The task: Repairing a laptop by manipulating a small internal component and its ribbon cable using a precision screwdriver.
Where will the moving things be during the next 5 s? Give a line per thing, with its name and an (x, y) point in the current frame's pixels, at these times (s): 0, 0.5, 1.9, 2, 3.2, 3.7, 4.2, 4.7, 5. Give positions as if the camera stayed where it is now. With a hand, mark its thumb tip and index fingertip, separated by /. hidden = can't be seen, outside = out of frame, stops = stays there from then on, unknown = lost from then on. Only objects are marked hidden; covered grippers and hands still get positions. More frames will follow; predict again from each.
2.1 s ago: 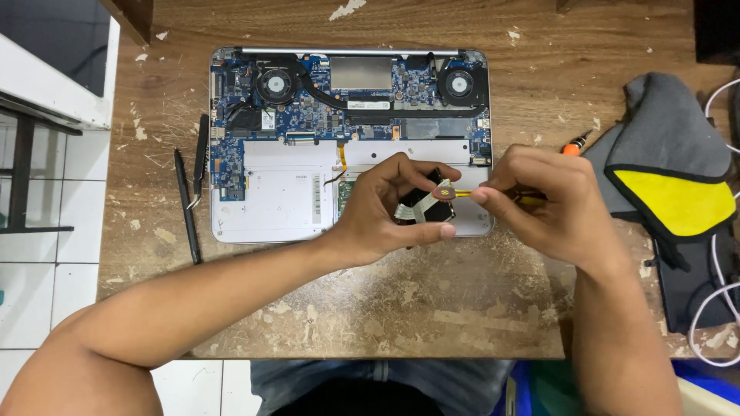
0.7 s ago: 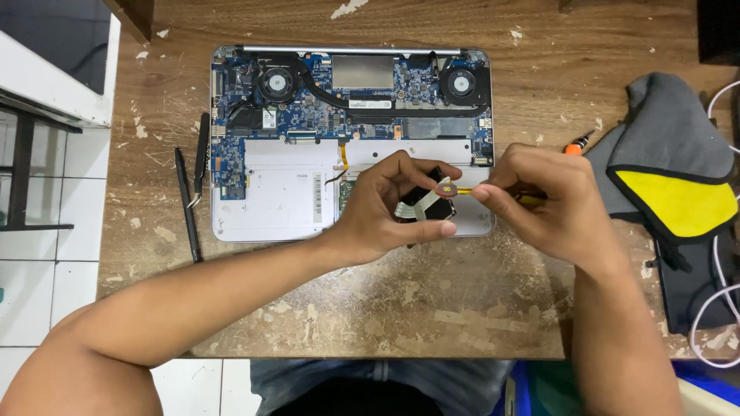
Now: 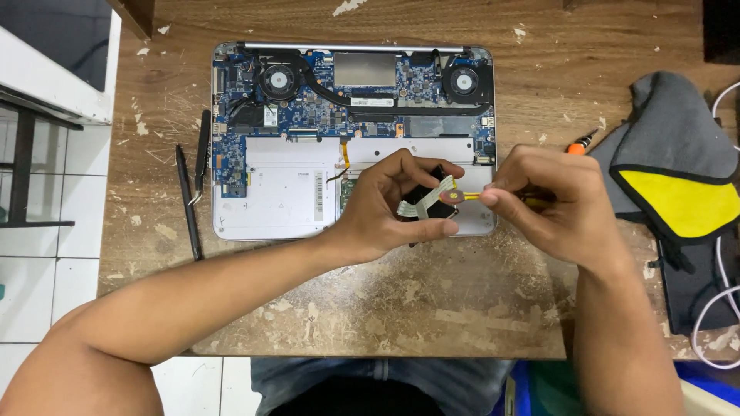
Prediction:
yellow-handled toothbrush: (478, 196) (472, 190) (484, 191) (471, 195) (481, 204) (478, 201) (468, 198) (476, 192) (486, 178)
right hand: (479, 192)/(507, 203) (475, 189)/(504, 201) (484, 189)/(508, 200) (472, 193)/(500, 204) (482, 208)/(501, 210) (479, 201)/(506, 210) (473, 199)/(492, 207) (477, 191)/(501, 199) (488, 178)/(509, 187)

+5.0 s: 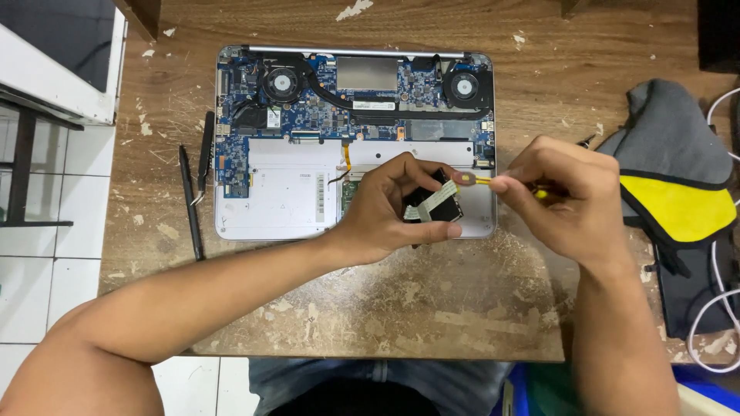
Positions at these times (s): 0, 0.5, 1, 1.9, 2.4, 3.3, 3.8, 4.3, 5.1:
yellow-handled toothbrush: (487, 181) (474, 179) (476, 193) (485, 192) (474, 201) (488, 197) (477, 191) (496, 171) (493, 165)
left hand: (454, 230)/(436, 193) (452, 228)/(433, 190) (448, 217)/(430, 190) (446, 215)/(427, 187) (448, 219)/(428, 189) (449, 218)/(427, 189) (448, 222)/(429, 189) (443, 199)/(433, 177) (441, 205)/(435, 165)
right hand: (489, 181)/(509, 190) (479, 177)/(509, 193) (479, 190)/(504, 202) (484, 191)/(510, 202) (475, 198)/(505, 211) (489, 191)/(520, 208) (478, 191)/(503, 205) (500, 165)/(520, 189) (499, 160)/(525, 181)

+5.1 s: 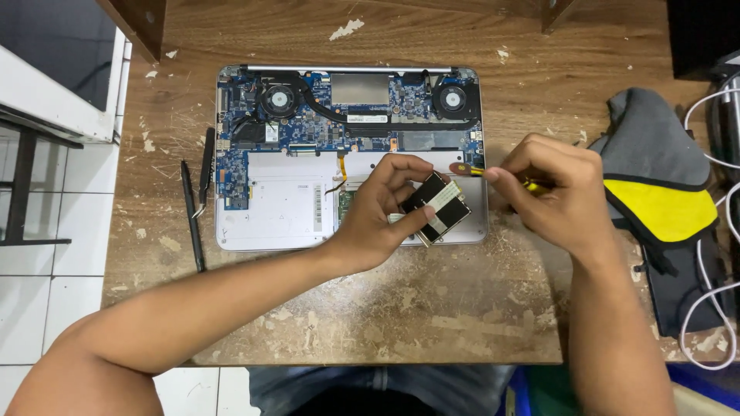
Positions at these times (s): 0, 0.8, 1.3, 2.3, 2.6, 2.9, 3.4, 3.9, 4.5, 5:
black drive caddy with white ribbon cable: (437, 207) (441, 212) (438, 210) (440, 221) (435, 226) (426, 225) (439, 215) (442, 210) (437, 213) (431, 211)
yellow-handled toothbrush: (481, 172) (478, 173) (482, 180) (511, 159) (471, 186) (462, 192) (470, 185) (474, 179) (476, 186) (474, 195)
left hand: (433, 211)/(427, 174) (442, 225)/(433, 175) (443, 218)/(441, 174) (452, 221)/(450, 182) (456, 221)/(455, 184) (447, 222)/(445, 187) (444, 211)/(445, 171) (432, 211)/(427, 176) (436, 210)/(434, 180) (435, 217)/(432, 181)
right hand: (486, 167)/(511, 186) (483, 172)/(503, 190) (488, 182)/(500, 200) (517, 155)/(528, 168) (473, 180)/(489, 188) (468, 189)/(478, 200) (475, 184)/(483, 195) (480, 180)/(494, 191) (478, 184)/(486, 198) (474, 193)/(478, 208)

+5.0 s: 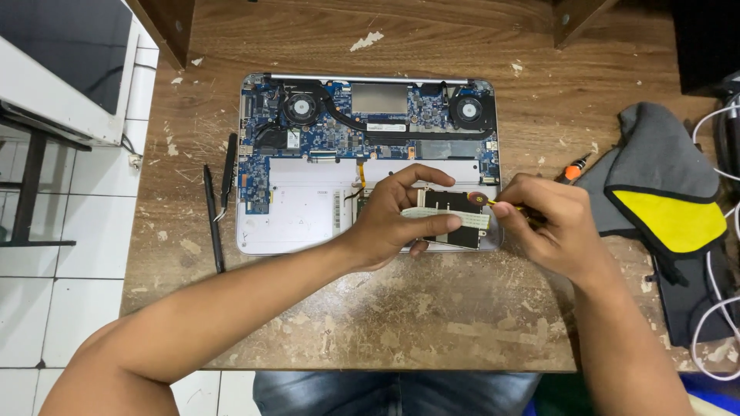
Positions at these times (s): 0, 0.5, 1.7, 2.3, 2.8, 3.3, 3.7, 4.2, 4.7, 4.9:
yellow-handled toothbrush: (493, 203) (501, 208) (492, 194) (491, 206) (487, 205) (482, 211) (484, 218) (490, 193) stops
right hand: (493, 201)/(496, 215) (502, 203)/(501, 218) (494, 189)/(500, 199) (489, 200)/(494, 209) (488, 199)/(494, 206) (482, 209)/(483, 217) (485, 211)/(486, 224) (493, 191)/(495, 200) (490, 185)/(494, 196) (493, 185)/(493, 189)

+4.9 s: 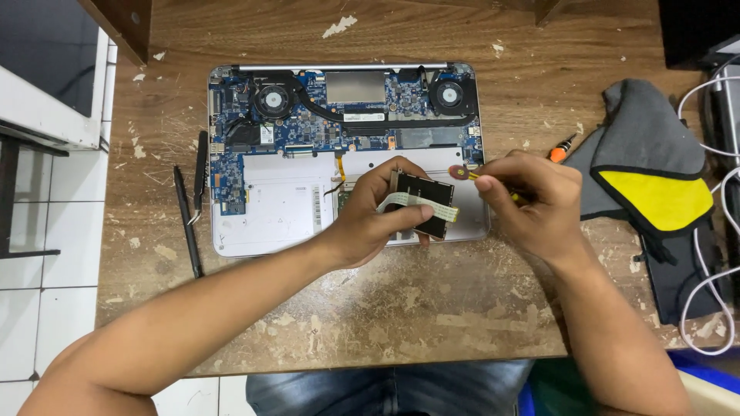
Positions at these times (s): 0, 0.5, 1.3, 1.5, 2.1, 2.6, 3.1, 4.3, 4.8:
black drive caddy with white ribbon cable: (423, 205) (421, 184) (416, 187) (420, 191) (418, 192) (410, 184) (414, 182) (426, 194) (426, 192)
yellow-handled toothbrush: (474, 177) (473, 203) (449, 204) (458, 188) (454, 197) (434, 235) (457, 197) (488, 210) (489, 207)
left hand: (431, 211)/(430, 188) (425, 185)/(426, 168) (420, 177)/(430, 160) (423, 187)/(431, 168) (422, 186)/(432, 163) (410, 174)/(420, 152) (417, 187)/(425, 159) (445, 207)/(434, 187) (442, 204)/(430, 186)
right hand: (475, 173)/(475, 177) (473, 199)/(472, 212) (453, 200)/(454, 207) (459, 182)/(463, 193) (454, 191)/(459, 204) (436, 233)/(443, 238) (456, 194)/(462, 203) (453, 217)/(486, 222) (453, 209)/(488, 218)

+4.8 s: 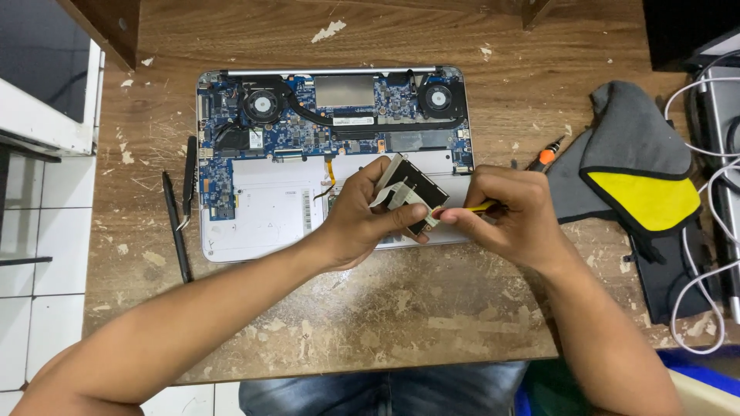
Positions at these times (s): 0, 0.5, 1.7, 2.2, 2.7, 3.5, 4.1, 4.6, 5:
black drive caddy with white ribbon cable: (413, 195) (410, 194) (412, 202) (414, 209) (424, 223) (430, 214) (432, 215) (427, 222) (420, 231)
yellow-handled toothbrush: (475, 209) (506, 189) (462, 211) (454, 218) (448, 211) (461, 173) (473, 184) (450, 173) (439, 189)
left hand: (428, 206)/(417, 189) (425, 206)/(417, 189) (426, 215)/(422, 195) (430, 226)/(423, 205) (433, 240)/(429, 214) (433, 230)/(430, 205) (433, 228)/(432, 203) (430, 217)/(429, 217) (427, 217)/(422, 222)
right hand: (440, 212)/(475, 220) (472, 186)/(500, 203) (460, 205)/(476, 221) (452, 212)/(469, 225) (443, 207)/(463, 221) (455, 172)/(472, 187) (447, 174)/(466, 191) (459, 179)/(449, 157) (458, 195)/(433, 179)

